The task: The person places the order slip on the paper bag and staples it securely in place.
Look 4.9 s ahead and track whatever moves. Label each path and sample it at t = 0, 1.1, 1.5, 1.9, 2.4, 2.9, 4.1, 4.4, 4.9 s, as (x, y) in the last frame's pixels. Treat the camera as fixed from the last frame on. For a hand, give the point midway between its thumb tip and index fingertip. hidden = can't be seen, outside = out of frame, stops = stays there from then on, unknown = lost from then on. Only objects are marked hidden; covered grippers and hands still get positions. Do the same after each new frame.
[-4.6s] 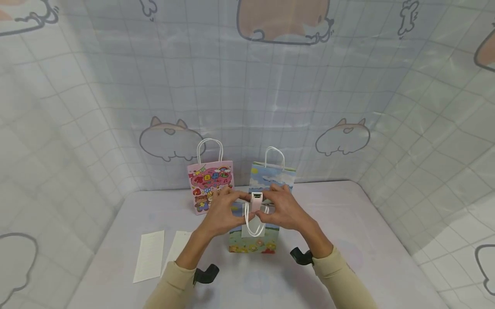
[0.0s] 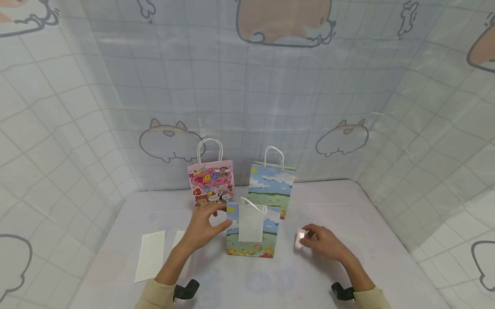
landscape-print paper bag with stapled slip: (252, 230) (244, 228) (223, 222) (198, 218) (177, 211) (163, 201) (159, 195) stops
left hand: (222, 216) (217, 214) (199, 210) (176, 205) (151, 198) (129, 191) (122, 194) (122, 197) (131, 213)

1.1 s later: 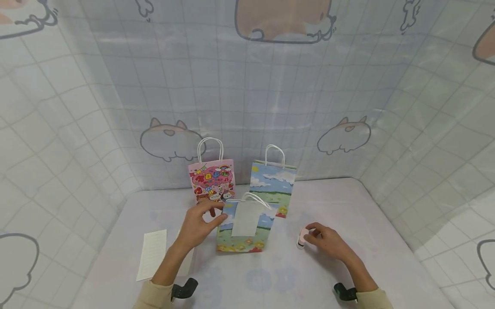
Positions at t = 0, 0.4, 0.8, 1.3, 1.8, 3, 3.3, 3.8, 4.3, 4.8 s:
landscape-print paper bag with stapled slip: (245, 227) (223, 221) (198, 217) (178, 210) (164, 200) (160, 194) stops
left hand: (218, 213) (200, 209) (177, 204) (151, 197) (130, 190) (123, 193) (123, 197) (133, 212) (154, 226) (169, 234)
right hand: (299, 235) (299, 235) (298, 235) (299, 235) (299, 236) (299, 236) (299, 236) (300, 235) (300, 228) (303, 220)

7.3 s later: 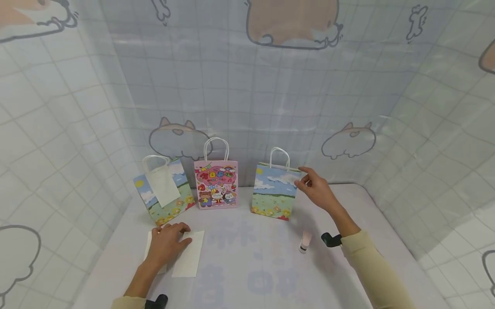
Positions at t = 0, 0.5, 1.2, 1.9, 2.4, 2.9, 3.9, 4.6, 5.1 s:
landscape-print paper bag: (275, 191) (276, 192) (275, 193) (275, 196) (276, 201) (273, 207) (258, 219) (251, 232) (248, 236)
white order slip: (189, 254) (189, 255) (190, 259) (198, 256) (214, 247) (221, 241) (238, 238) (244, 235) (246, 235)
left hand: (182, 238) (182, 238) (183, 238) (192, 232) (203, 229) (209, 225) (225, 227) (231, 228) (232, 225)
right hand: (291, 176) (291, 176) (291, 179) (291, 181) (293, 186) (291, 190) (276, 199) (268, 209) (266, 214)

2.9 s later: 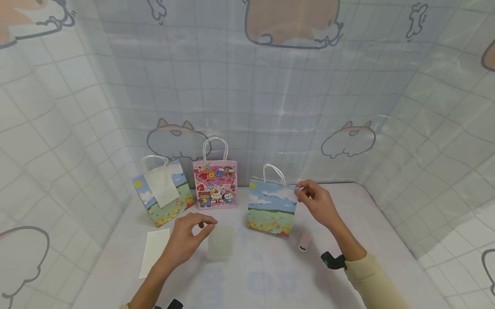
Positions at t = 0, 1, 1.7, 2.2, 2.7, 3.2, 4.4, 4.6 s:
landscape-print paper bag: (272, 207) (258, 220) (250, 233) (248, 237) stops
white order slip: (220, 243) (238, 240) (244, 236) (245, 237) (246, 233) stops
left hand: (208, 226) (225, 229) (230, 229) (232, 226) (231, 221) (232, 219) (233, 216) (231, 214)
right hand: (290, 191) (275, 199) (267, 210) (265, 215) (265, 216) (258, 218) stops

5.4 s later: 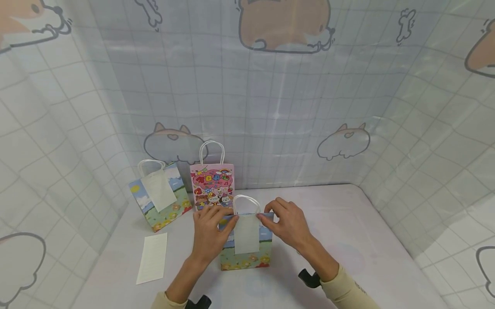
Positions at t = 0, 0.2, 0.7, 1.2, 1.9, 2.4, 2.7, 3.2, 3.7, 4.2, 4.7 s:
right hand: (256, 218) (256, 218) (256, 218) (260, 216) (286, 229) (296, 239) (297, 241) (295, 242) (294, 244) (293, 246) (290, 246)

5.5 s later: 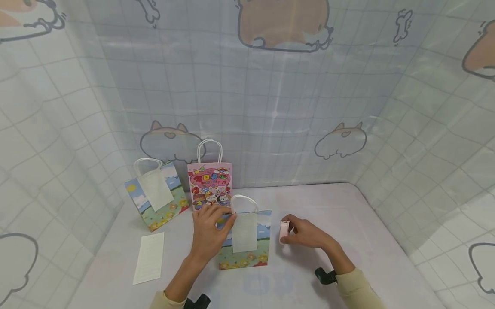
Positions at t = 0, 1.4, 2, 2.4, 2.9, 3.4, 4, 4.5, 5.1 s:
small pink stapler: (284, 231) (279, 195) (266, 190) (256, 190) (244, 200) (244, 204) (245, 206) (245, 207) (246, 210)
right hand: (275, 234) (270, 197) (257, 191) (246, 192) (234, 203) (233, 207) (233, 208) (233, 211) (236, 212)

